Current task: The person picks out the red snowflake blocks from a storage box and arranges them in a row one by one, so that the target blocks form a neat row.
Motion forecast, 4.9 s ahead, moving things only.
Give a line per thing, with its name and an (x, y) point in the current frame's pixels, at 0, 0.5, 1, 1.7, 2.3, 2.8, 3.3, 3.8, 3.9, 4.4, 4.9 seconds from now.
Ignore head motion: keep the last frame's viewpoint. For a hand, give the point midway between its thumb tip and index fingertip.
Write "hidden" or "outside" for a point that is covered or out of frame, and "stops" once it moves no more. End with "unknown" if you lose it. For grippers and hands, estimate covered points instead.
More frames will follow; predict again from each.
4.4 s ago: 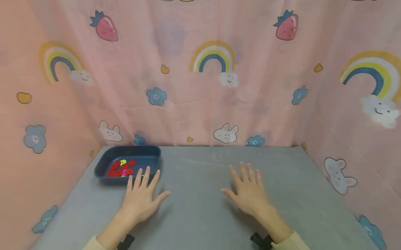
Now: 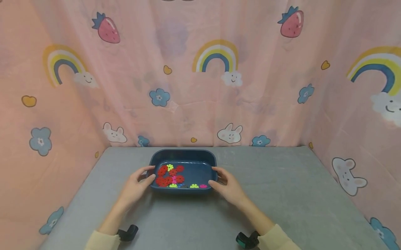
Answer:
dark blue storage box: (184, 171) (192, 176) stops
red snowflake block: (180, 179) (180, 179) (180, 179) (180, 179) (180, 179) (180, 179) (185, 183) (190, 182) (192, 181) (214, 170) (227, 161)
left hand: (161, 170) (172, 175) stops
right hand: (216, 173) (225, 179) (229, 178) (219, 174) (199, 172) (192, 182) (193, 184) (198, 180) (201, 179) (222, 169) (235, 159)

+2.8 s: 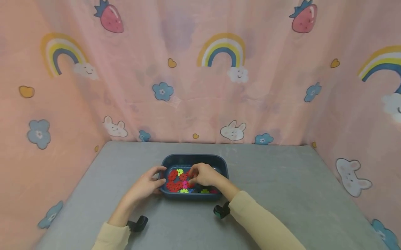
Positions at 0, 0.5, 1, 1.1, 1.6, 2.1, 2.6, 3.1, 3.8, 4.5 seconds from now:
red snowflake block: (190, 185) (191, 183) (196, 182) (198, 180) (221, 169) (232, 160) (233, 165) stops
right hand: (194, 179) (196, 182) (201, 178) (204, 177) (226, 167) (238, 157) (239, 162) (243, 160) (231, 156) (202, 162)

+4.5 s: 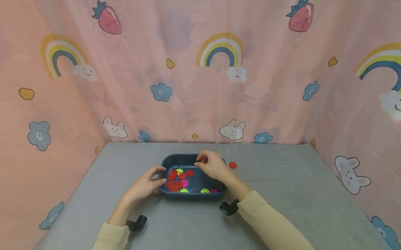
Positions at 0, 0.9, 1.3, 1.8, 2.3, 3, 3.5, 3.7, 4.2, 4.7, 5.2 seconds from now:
red snowflake block: (190, 173) (190, 174) (190, 174) (190, 171) (199, 168) (227, 157) (240, 155) (241, 158) (241, 164) stops
right hand: (202, 162) (195, 173) (195, 173) (195, 171) (205, 168) (233, 157) (247, 154) (248, 157) (247, 163) (248, 154) (234, 152)

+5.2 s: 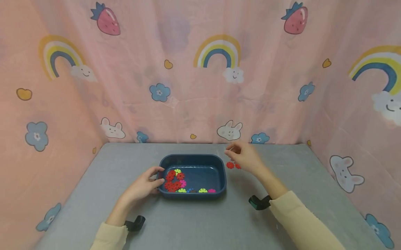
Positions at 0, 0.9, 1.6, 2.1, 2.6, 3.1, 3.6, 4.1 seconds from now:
red snowflake block: (177, 185) (177, 185) (177, 185) (179, 183) (181, 179) (192, 176) (214, 167) (235, 157)
right hand: (231, 151) (192, 169) (181, 182) (182, 184) (185, 179) (197, 175) (219, 167) (241, 156)

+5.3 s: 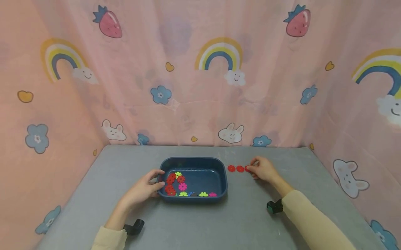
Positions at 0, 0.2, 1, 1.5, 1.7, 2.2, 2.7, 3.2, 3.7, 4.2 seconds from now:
right hand: (253, 167) (254, 166) (247, 157) (225, 160) (215, 163) (197, 166) (188, 171) (185, 177) stops

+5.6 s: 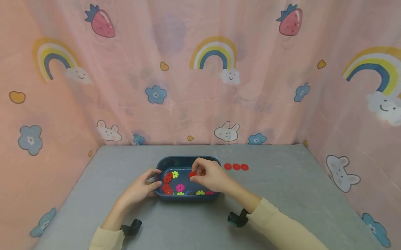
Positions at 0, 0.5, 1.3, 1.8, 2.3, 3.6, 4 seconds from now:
red snowflake block: (193, 176) (215, 174) (248, 156) (253, 159) (253, 166) stops
right hand: (198, 176) (219, 175) (252, 156) (258, 159) (258, 164) (219, 161) (197, 168)

